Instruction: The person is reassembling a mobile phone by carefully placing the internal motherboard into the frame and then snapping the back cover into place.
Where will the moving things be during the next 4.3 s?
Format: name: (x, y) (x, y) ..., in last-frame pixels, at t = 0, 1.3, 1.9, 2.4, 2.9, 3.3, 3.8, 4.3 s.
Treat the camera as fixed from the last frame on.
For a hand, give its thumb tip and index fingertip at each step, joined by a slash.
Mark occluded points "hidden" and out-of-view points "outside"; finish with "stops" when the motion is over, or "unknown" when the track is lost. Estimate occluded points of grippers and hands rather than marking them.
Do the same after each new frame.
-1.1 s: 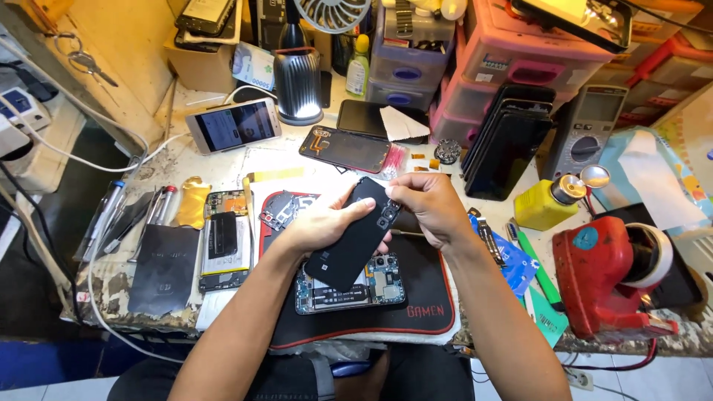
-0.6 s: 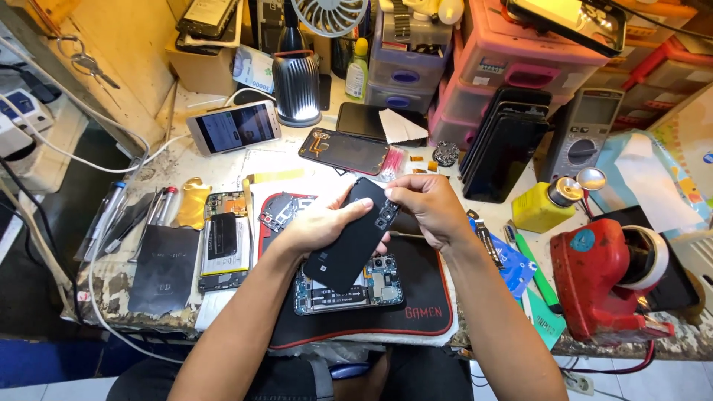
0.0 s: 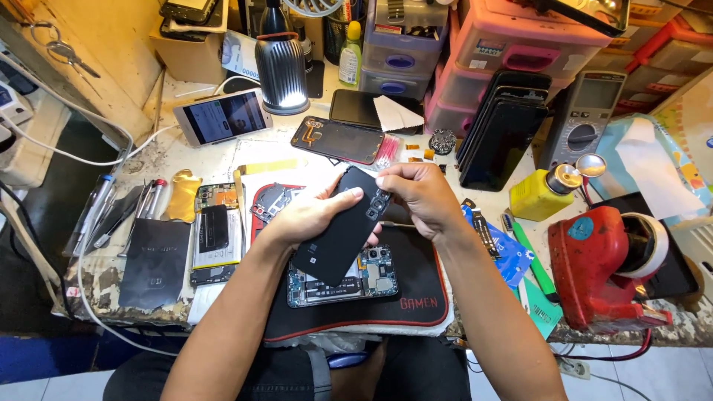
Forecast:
black phone back cover: (342, 226) (340, 233) (338, 230) (338, 233) (334, 237) (339, 245) (344, 173) (317, 160)
left hand: (383, 204)/(385, 190) (380, 206)/(377, 181) (381, 209)/(379, 180) (366, 210)/(375, 188) (366, 215)/(377, 198) (380, 233)/(388, 201) (289, 152)/(334, 155) (344, 163)/(336, 144)
right hand: (383, 187)/(376, 181) (377, 189)/(375, 190) (376, 188)/(374, 188) (369, 184)/(370, 190) (367, 182)/(376, 193) (401, 173)/(392, 146) (397, 159)/(395, 154) (374, 168)/(372, 165)

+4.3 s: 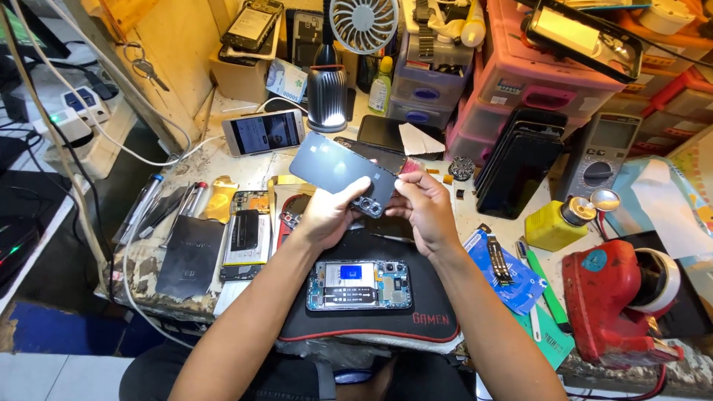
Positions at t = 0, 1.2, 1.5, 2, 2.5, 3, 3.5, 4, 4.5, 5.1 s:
left hand: (369, 179)/(362, 161) (370, 195)/(361, 178) (376, 196)/(371, 179) (372, 200)/(370, 185) (368, 197)/(361, 181) (370, 199)/(363, 185) (367, 193)/(352, 180) (364, 199)/(353, 182) (370, 191)/(374, 175) (367, 187)/(374, 176)
right hand: (396, 185)/(394, 183) (394, 190)/(385, 197) (392, 195)/(388, 204) (392, 200)/(393, 219) (392, 198)/(391, 213) (391, 200)/(391, 207) (386, 198)/(385, 197) (389, 200)/(390, 202) (423, 187)/(433, 208) (393, 189)/(387, 195)

